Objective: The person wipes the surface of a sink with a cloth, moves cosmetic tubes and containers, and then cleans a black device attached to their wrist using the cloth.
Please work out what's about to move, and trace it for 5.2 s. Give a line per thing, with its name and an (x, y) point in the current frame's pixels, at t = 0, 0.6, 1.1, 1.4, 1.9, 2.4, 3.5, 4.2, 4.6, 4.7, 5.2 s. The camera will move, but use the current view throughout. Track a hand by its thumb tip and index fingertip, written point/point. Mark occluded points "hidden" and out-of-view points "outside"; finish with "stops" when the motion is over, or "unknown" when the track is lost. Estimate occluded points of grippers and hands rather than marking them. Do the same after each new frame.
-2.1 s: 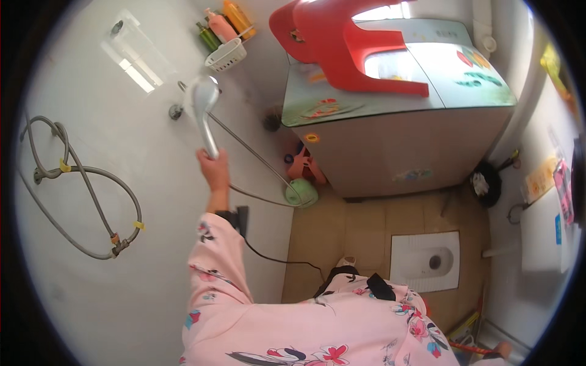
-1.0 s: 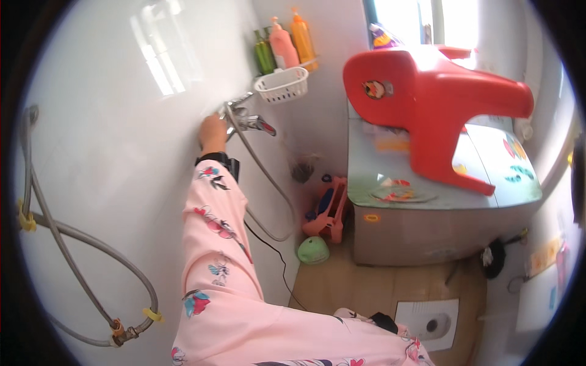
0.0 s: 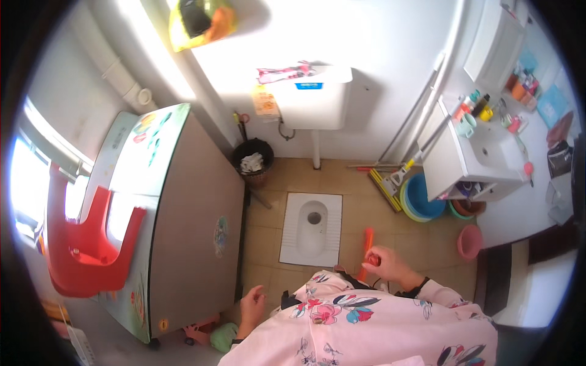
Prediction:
red broom with orange bristles: (368, 256) (393, 210) (385, 196) (376, 168) (374, 137) (364, 125) (358, 117) stops
small white cloth: hidden hidden hidden (520, 176) (520, 176) (520, 176) (520, 176) (516, 177) (526, 163) (527, 163) (511, 152)
left hand: (263, 296)/(262, 288) (300, 238)/(301, 230) (375, 190)/(376, 186) (363, 156)/(364, 153) (365, 111)/(362, 112) (359, 97)/(349, 93) (389, 174)/(384, 173) (407, 192)/(403, 190) (410, 197)/(406, 194) (421, 194)/(419, 192) (469, 164)/(468, 157)
right hand: (366, 266)/(370, 261) (388, 219)/(390, 214) (421, 218)/(420, 201) (449, 252)/(448, 247) (461, 240)/(460, 238) (464, 240)/(462, 241) (519, 188)/(518, 187) (515, 185)/(514, 187) (531, 163)/(529, 164) (531, 160)/(529, 160) (511, 149)/(507, 147)

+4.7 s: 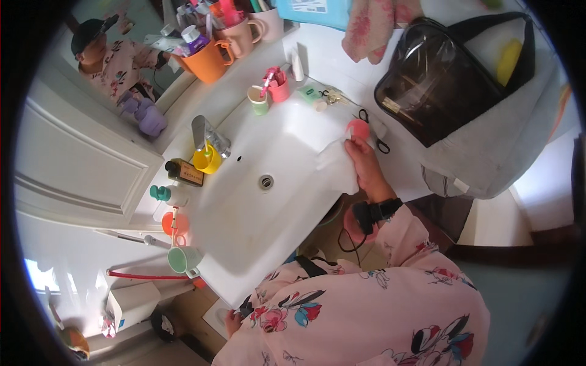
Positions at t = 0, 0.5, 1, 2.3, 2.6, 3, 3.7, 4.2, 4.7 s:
small white cloth: (336, 168) (275, 207) (251, 248) (206, 163) (235, 173) (225, 170) (233, 172) (240, 172) (240, 170)
left hand: (238, 314)/(237, 309) (232, 291)/(225, 281) (247, 257)/(248, 247) (241, 317)/(244, 317) (245, 316)/(247, 315) (247, 317)/(248, 316) (251, 317)/(252, 315) stops
right hand: (346, 142)/(342, 142) (273, 199)/(269, 191) (257, 253)/(255, 247) (210, 148)/(206, 146) (239, 158)/(235, 158) (233, 157)/(229, 156) (239, 162)/(233, 158) (246, 154)/(244, 154) (241, 157)/(239, 159)

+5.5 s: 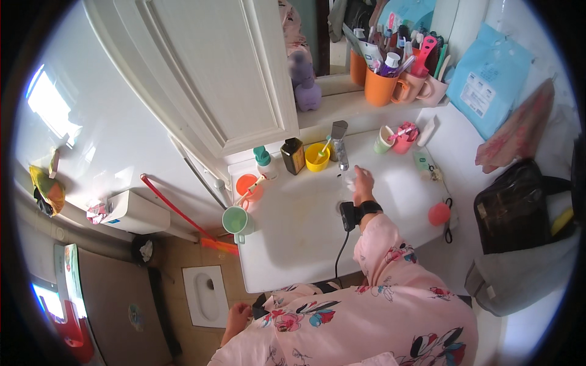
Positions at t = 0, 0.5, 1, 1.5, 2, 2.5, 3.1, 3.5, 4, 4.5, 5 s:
small white cloth: (352, 184) (341, 163) (375, 233) (363, 239) (342, 239) (279, 288) (289, 282) (293, 281) (282, 282) (264, 271) (266, 244)
left hand: (248, 307)/(249, 306) (251, 302)/(253, 302) (255, 306)/(256, 306) (257, 315)/(258, 315) (254, 317)/(254, 317) (227, 333)/(228, 333) (227, 337)/(229, 336) (234, 334)/(236, 334) (236, 338)/(238, 338) (235, 342)/(236, 342) (230, 344)/(231, 343)
right hand: (352, 168)/(353, 162) (343, 166)/(336, 146) (376, 220)/(378, 214) (363, 213)/(358, 221) (336, 244)/(336, 232) (288, 286)/(278, 278) (293, 286)/(283, 282) (301, 280)/(290, 279) (295, 284)/(282, 281) (275, 276)/(265, 268) (274, 257)/(269, 246)

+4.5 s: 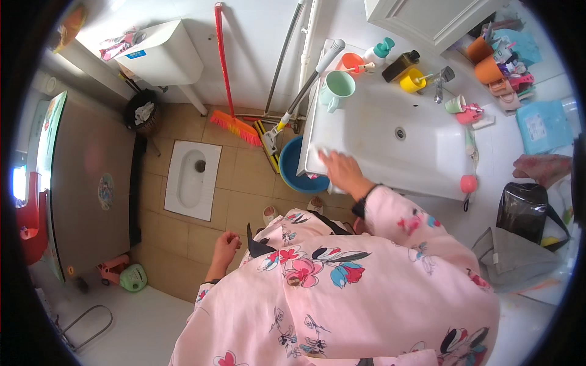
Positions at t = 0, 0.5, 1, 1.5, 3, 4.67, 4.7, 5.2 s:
small white cloth: (321, 156) (333, 129) (324, 141) (320, 146) (327, 133) (332, 131) (339, 140) (367, 164)
left hand: (237, 238)/(238, 237) (229, 239)/(229, 239) (228, 236)/(229, 236) (228, 240)/(229, 240) (227, 241)/(228, 240) (228, 240)/(230, 240) (228, 238)/(229, 239) (280, 178)/(279, 169)
right hand: (332, 166)/(324, 154) (335, 146)/(333, 133) (330, 155)/(328, 145) (327, 162)/(326, 151) (332, 153)/(328, 139) (333, 157)/(339, 142) (343, 160)/(348, 148) (368, 176)/(373, 162)

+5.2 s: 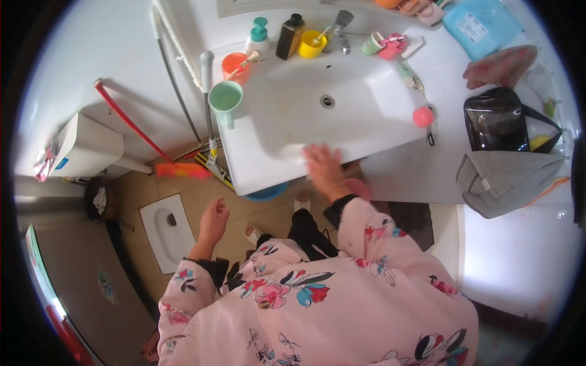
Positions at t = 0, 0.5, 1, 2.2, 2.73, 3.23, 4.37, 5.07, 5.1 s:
small white cloth: (302, 154) (314, 147) (326, 156) (303, 172) (343, 160) (326, 163) (349, 156) (333, 158) (344, 155)
left hand: (225, 211)/(221, 202) (230, 167)/(213, 169) (232, 166)/(217, 170) (237, 166)/(223, 167) stops
right hand: (309, 164)/(306, 149) (327, 168)/(320, 151) (330, 168)/(318, 148) (334, 176)/(318, 168) (357, 167)/(342, 160) (348, 167)/(330, 163) (359, 166)/(347, 157) (354, 166)/(337, 156) (358, 165)/(342, 156)

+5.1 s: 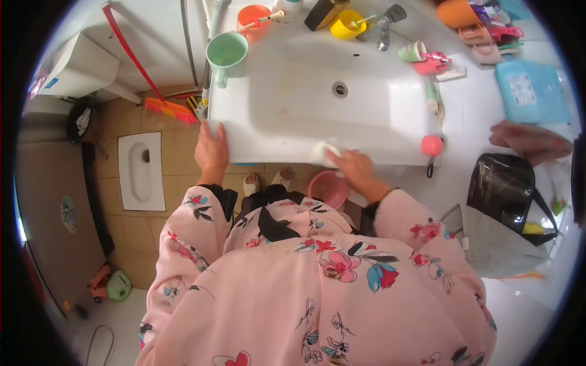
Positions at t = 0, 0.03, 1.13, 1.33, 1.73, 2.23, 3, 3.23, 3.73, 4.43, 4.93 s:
small white cloth: (325, 152) (338, 153) (323, 135) (320, 135) (316, 136) (319, 160) (345, 153) (263, 149) (300, 132) (374, 146) (404, 151)
left hand: (221, 125)/(206, 122) (221, 125)/(206, 122) (221, 124)/(205, 121) (220, 125)/(204, 122) (221, 124)/(206, 121) (221, 125)/(205, 121) (222, 125)/(208, 122) (221, 125)/(207, 121) (215, 126)/(199, 123) (208, 127)/(192, 123) (205, 126)/(189, 122)
right hand: (344, 168)/(331, 152) (348, 169)/(335, 153) (316, 155)/(327, 137) (316, 154)/(324, 137) (317, 155)/(321, 138) (335, 173)/(319, 160) (355, 175)/(345, 156) (289, 160)/(278, 146) (308, 150)/(313, 136) (380, 162)/(380, 162) (400, 162)/(401, 157)

